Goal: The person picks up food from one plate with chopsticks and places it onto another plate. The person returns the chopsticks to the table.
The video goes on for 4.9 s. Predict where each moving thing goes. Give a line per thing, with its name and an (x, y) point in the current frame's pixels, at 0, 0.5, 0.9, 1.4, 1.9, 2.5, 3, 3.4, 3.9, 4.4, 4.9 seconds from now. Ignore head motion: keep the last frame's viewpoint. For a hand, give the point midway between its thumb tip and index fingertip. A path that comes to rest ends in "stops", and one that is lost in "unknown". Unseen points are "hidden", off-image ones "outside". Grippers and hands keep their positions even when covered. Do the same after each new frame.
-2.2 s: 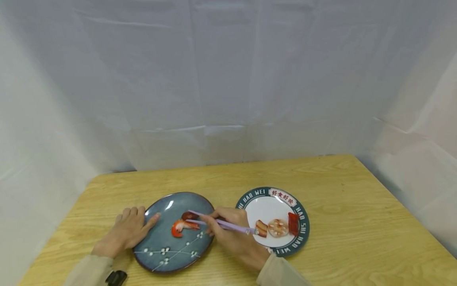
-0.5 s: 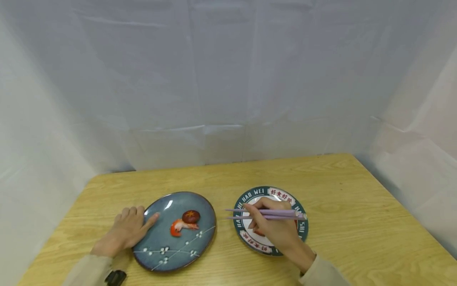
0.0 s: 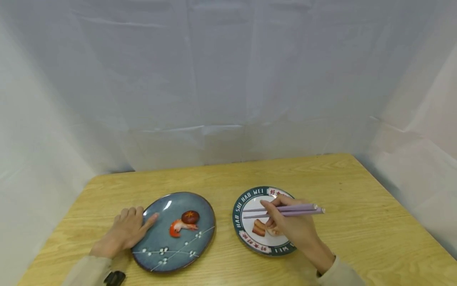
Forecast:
pair of purple chopsticks: (285, 211) (303, 208) (312, 203) (310, 202) (307, 202) (304, 202) (305, 201) (303, 202) (298, 202) (291, 204) (285, 204)
lotus root slice: (274, 230) (274, 230) (274, 230) (274, 230) (277, 229) (277, 226) (270, 219) (265, 216) (257, 214) (248, 213) (241, 211)
right hand: (257, 206) (274, 204) (283, 202) (281, 204) (278, 205) (279, 203) (278, 199) (274, 199) (269, 198) (265, 198) (257, 198)

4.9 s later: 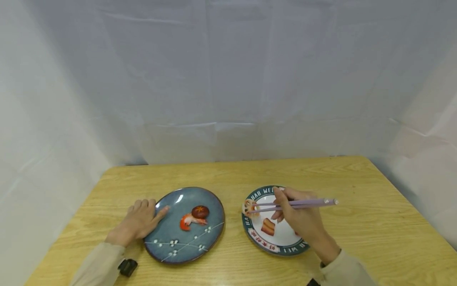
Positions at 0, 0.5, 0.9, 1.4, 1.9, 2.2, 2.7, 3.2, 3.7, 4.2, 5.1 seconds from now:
pair of purple chopsticks: (295, 205) (280, 209) (272, 211) (263, 211) (254, 213) (248, 217) (234, 223) (221, 231) (213, 233) stops
lotus root slice: (251, 210) (238, 213) (232, 214) (222, 215) (215, 217) (209, 220) (198, 227) (187, 236) (176, 242) stops
right hand: (267, 197) (252, 203) (247, 204) (238, 205) (229, 207) (223, 211) (211, 219) (198, 227) (184, 230) stops

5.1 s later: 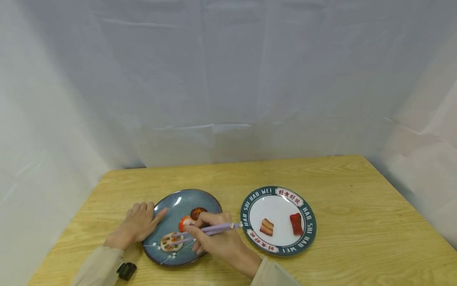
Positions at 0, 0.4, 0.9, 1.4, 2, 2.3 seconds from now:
pair of purple chopsticks: (210, 231) (209, 231) (214, 227) (222, 223) (241, 218) (247, 217)
right hand: (185, 230) (186, 229) (189, 225) (197, 222) (215, 217) (222, 214)

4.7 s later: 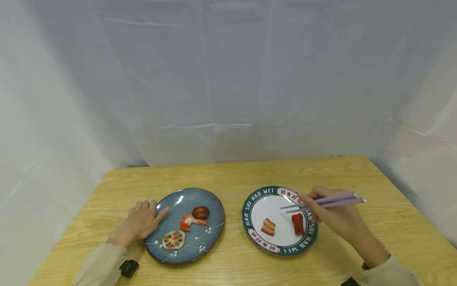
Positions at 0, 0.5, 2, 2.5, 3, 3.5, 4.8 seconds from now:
pair of purple chopsticks: (324, 203) (336, 205) (333, 206) (332, 206) (330, 208) (329, 206) (322, 207)
dark red meat piece: (298, 224) (298, 224) (296, 225) (295, 225) (291, 214) (287, 209) (276, 203)
right hand: (295, 201) (307, 203) (304, 202) (302, 205) (301, 203) (301, 203) (294, 198)

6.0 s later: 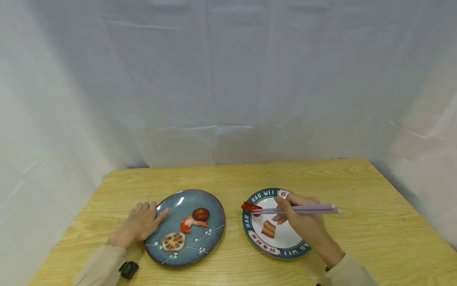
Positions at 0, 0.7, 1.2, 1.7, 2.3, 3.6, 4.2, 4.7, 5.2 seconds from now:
pair of purple chopsticks: (295, 211) (276, 208) (262, 206) (249, 205) (240, 202) (222, 200) (221, 202) (224, 200) (233, 197)
dark red meat piece: (252, 209) (234, 208) (223, 208) (213, 206) (207, 203) (195, 202) (192, 203) stops
right hand: (270, 203) (253, 203) (238, 201) (227, 199) (219, 197) (204, 197) (200, 197) (203, 194) (213, 191)

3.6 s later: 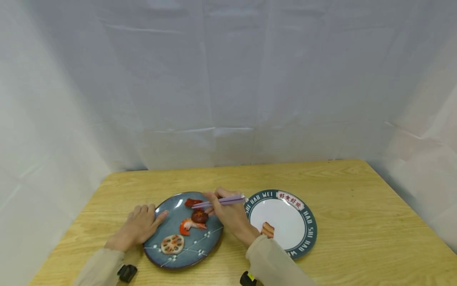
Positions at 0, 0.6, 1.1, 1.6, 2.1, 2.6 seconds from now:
pair of purple chopsticks: (221, 202) (220, 204) (223, 202) (232, 199) (242, 196) (249, 196)
right hand: (203, 198) (199, 199) (202, 196) (212, 193) (222, 191) (228, 189)

